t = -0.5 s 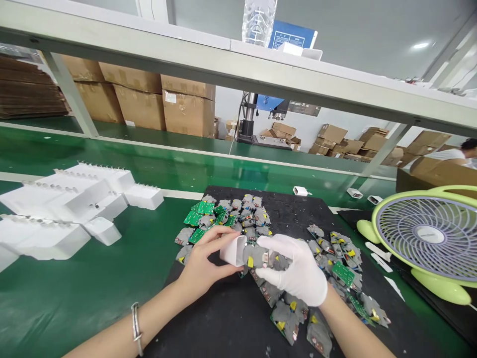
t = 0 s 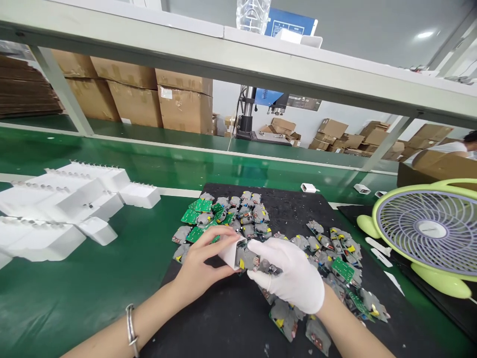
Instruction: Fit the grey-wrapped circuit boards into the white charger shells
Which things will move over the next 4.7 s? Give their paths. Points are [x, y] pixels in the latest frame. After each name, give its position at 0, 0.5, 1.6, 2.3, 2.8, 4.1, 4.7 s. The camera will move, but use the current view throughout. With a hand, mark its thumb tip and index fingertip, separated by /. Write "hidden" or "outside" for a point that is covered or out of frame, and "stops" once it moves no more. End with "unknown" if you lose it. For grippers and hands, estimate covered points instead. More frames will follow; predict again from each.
grey-wrapped circuit board: [248, 259] [245, 258] [246, 255] [247, 251] [248, 248] [245, 255] [245, 253]
left hand: [237, 261]/[243, 238] [237, 262]/[245, 240] [241, 272]/[246, 243] [238, 266]/[246, 242] [236, 260]/[242, 235] stops
right hand: [254, 267]/[249, 247] [246, 265]/[240, 242] [244, 265]/[240, 268] [255, 257]/[250, 264] [257, 254]/[257, 259] [252, 263]/[251, 268] [256, 260]/[259, 268]

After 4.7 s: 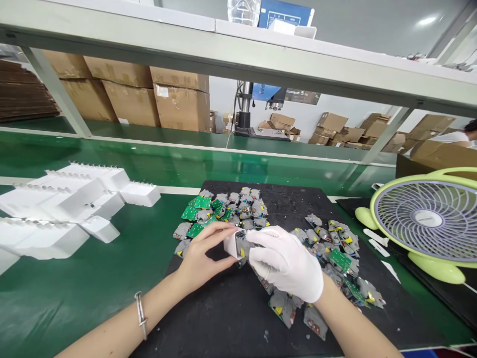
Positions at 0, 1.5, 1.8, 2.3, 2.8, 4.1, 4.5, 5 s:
white charger shell: [233, 245] [235, 244] [234, 244] [241, 246] [244, 250] [235, 257] [250, 248] [366, 209]
grey-wrapped circuit board: [243, 246] [242, 245] [242, 245] [238, 248] [240, 251] [235, 258] [250, 245] hidden
left hand: [234, 252]/[240, 231] [234, 253]/[242, 230] [234, 253]/[242, 230] [236, 258]/[235, 235] [234, 250]/[243, 227] [244, 271]/[246, 237] [241, 262]/[242, 228] [216, 244]/[226, 246]
right hand: [254, 252]/[257, 260] [250, 252]/[247, 253] [251, 250]/[247, 253] [251, 242]/[240, 225] [241, 252]/[234, 235] [243, 247]/[234, 248] [258, 242]/[250, 229] unknown

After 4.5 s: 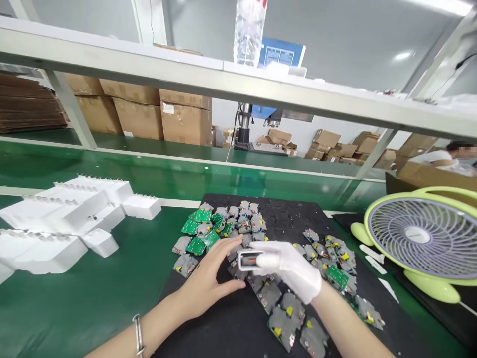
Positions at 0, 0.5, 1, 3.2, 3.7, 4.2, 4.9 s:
white charger shell: [253, 260] [319, 217] [353, 194] stops
row of white charger shells: hidden hidden hidden [25, 231] [70, 213] [125, 191] [211, 237]
grey-wrapped circuit board: hidden hidden hidden hidden hidden [238, 274] [230, 314]
left hand: [240, 277]/[242, 242] [216, 259]/[226, 260] [203, 253]/[210, 257] [83, 205]/[11, 191] unknown

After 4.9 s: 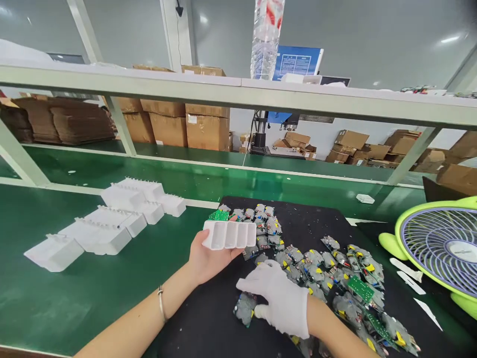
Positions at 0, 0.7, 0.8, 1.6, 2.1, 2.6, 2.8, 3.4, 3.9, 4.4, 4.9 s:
row of white charger shells: [230, 235] [234, 247] [233, 246] [234, 250] [236, 254] [239, 252] [237, 247] [238, 249] stops
white charger shell: [251, 235] [256, 248] [254, 246] [253, 247] [256, 252] [268, 258] [278, 246] [281, 246] [281, 248] [276, 260] [276, 263]
grey-wrapped circuit board: [245, 308] [269, 260] [268, 256] [263, 257] [262, 260] [269, 261] [281, 248] [288, 248] [289, 249] [278, 261] [278, 264]
white charger shell: [241, 235] [246, 248] [245, 247] [247, 250] [251, 255] [255, 254] [255, 246] [256, 247] stops
left hand: [209, 229]/[235, 217] [212, 235]/[244, 225] [210, 236]/[242, 224] [215, 244]/[243, 225] [219, 244]/[248, 231] [223, 241]/[253, 237] [223, 241]/[251, 236] stops
right hand: [256, 317]/[238, 294] [282, 270]/[277, 256] [282, 262]/[277, 252] [270, 262]/[267, 258] [261, 274]/[260, 252] [263, 255]/[251, 243] [281, 241]/[271, 237] [285, 235]/[276, 236] [284, 236]/[276, 234] [279, 249]/[266, 244] [278, 240]/[259, 249]

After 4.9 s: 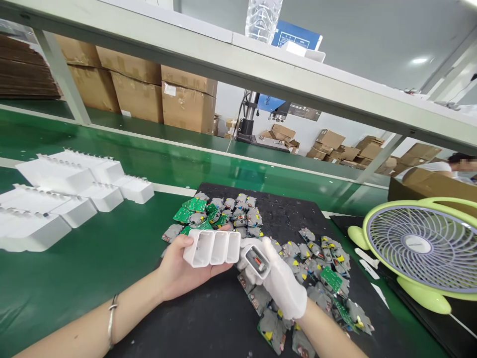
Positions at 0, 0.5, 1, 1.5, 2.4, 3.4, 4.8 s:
white charger shell: [256, 263] [278, 231] [279, 226] [262, 211] [343, 192] stops
grey-wrapped circuit board: hidden hidden hidden hidden [255, 230] [252, 239] [238, 258]
left hand: [192, 239]/[228, 227] [192, 240]/[228, 227] [195, 239]/[227, 229] [196, 236]/[225, 226] [196, 238]/[224, 227] [193, 237]/[224, 225] [191, 250]/[225, 221]
right hand: [260, 236]/[237, 245] [279, 224]/[277, 209] [286, 202]/[284, 201] [277, 196]/[273, 195] [259, 222]/[266, 232] [249, 251]/[251, 228] [248, 266]/[241, 257]

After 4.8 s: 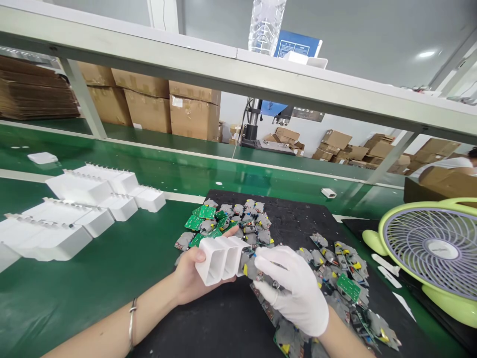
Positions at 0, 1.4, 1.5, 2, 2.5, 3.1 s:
white charger shell: [239, 256] [246, 267] [246, 268] [276, 249] [277, 242] [283, 246]
grey-wrapped circuit board: [251, 266] [246, 267] [247, 267] [280, 251] [281, 239] [290, 242]
left hand: [205, 258]/[235, 228] [209, 252]/[242, 239] [210, 253]/[244, 242] [212, 252]/[245, 246] [212, 253]/[243, 247] [212, 255]/[243, 249]
right hand: [262, 274]/[255, 265] [257, 274]/[252, 243] [257, 263]/[247, 243] [276, 250]/[267, 240] [282, 238]/[272, 230] [287, 231]/[278, 226]

